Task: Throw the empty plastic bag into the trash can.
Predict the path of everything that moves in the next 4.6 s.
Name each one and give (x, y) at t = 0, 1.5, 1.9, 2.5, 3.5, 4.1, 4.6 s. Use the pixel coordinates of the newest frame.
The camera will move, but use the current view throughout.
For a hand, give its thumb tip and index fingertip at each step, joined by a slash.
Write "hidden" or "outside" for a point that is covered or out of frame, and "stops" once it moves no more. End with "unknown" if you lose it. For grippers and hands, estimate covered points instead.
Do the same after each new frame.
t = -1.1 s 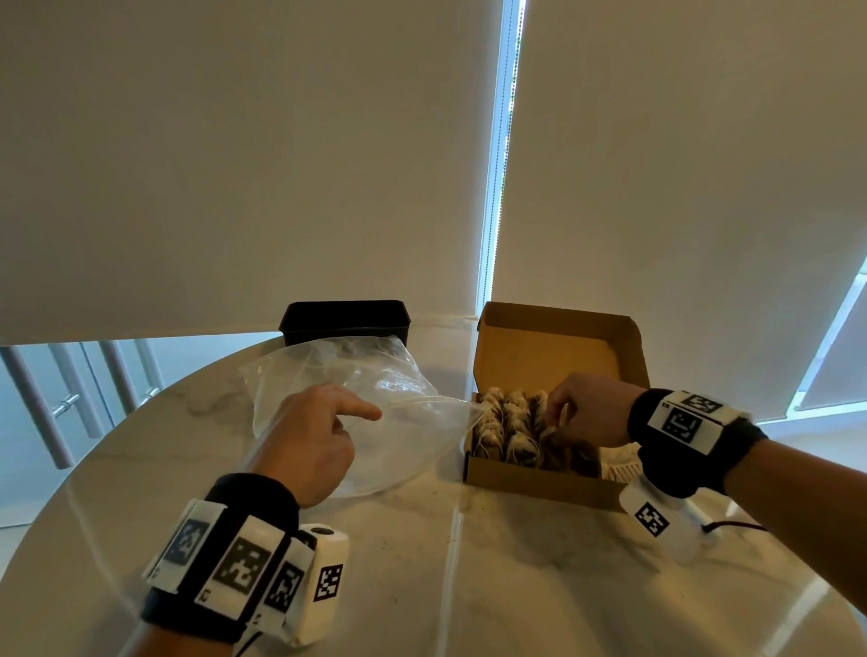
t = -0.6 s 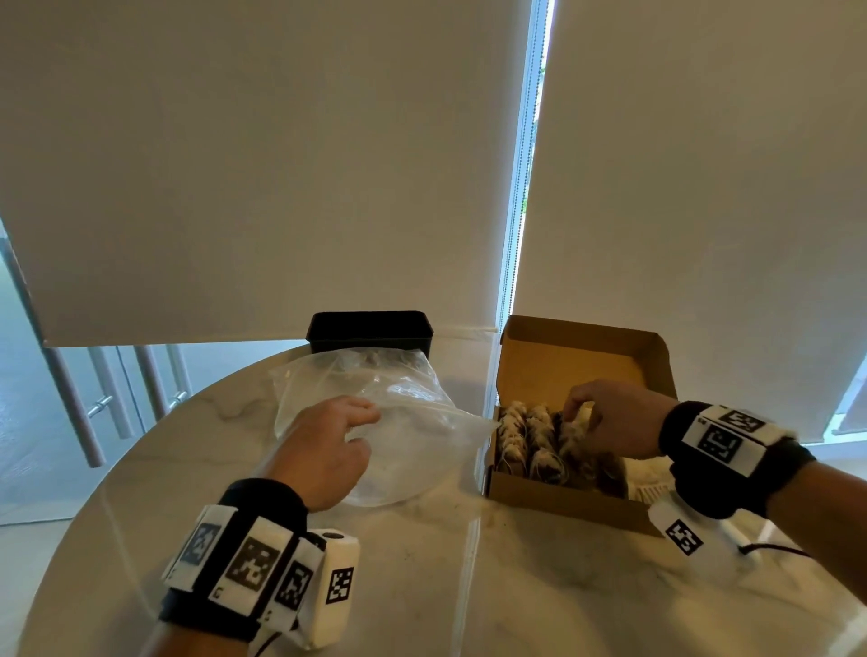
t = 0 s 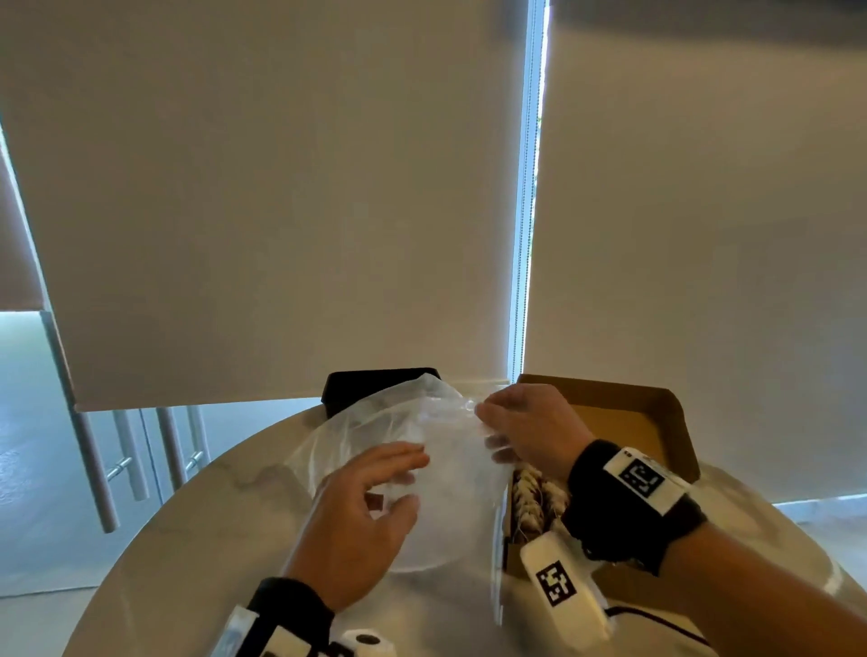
clear plastic bag: (406, 467) (492, 411) (493, 463) (494, 424) (478, 488) (463, 491) (465, 517)
left hand: (419, 494)/(439, 464) (358, 390)/(349, 356) (372, 453)/(366, 425) (463, 412)/(498, 380) (451, 470)/(443, 367) (414, 412)/(411, 386) (436, 524)/(420, 417)
right hand: (478, 404)/(477, 409) (611, 409)/(596, 381) (616, 444)/(608, 433) (571, 337)/(600, 306) (496, 454)/(487, 393) (500, 434)/(499, 376) (473, 504)/(474, 405)

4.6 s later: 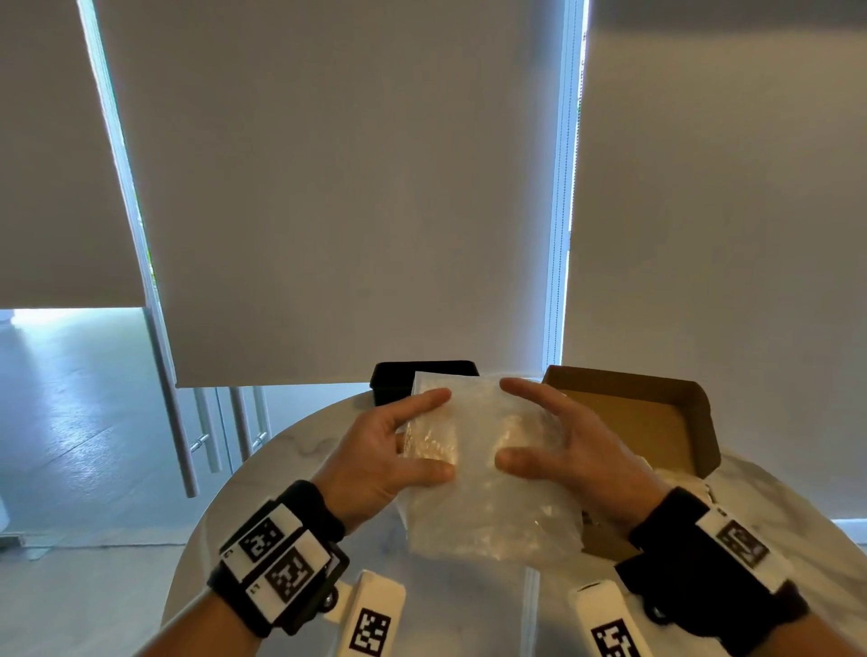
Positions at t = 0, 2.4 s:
clear plastic bag: (484, 467) outside
left hand: (459, 469)/(450, 388) outside
right hand: (489, 455)/(495, 381) outside

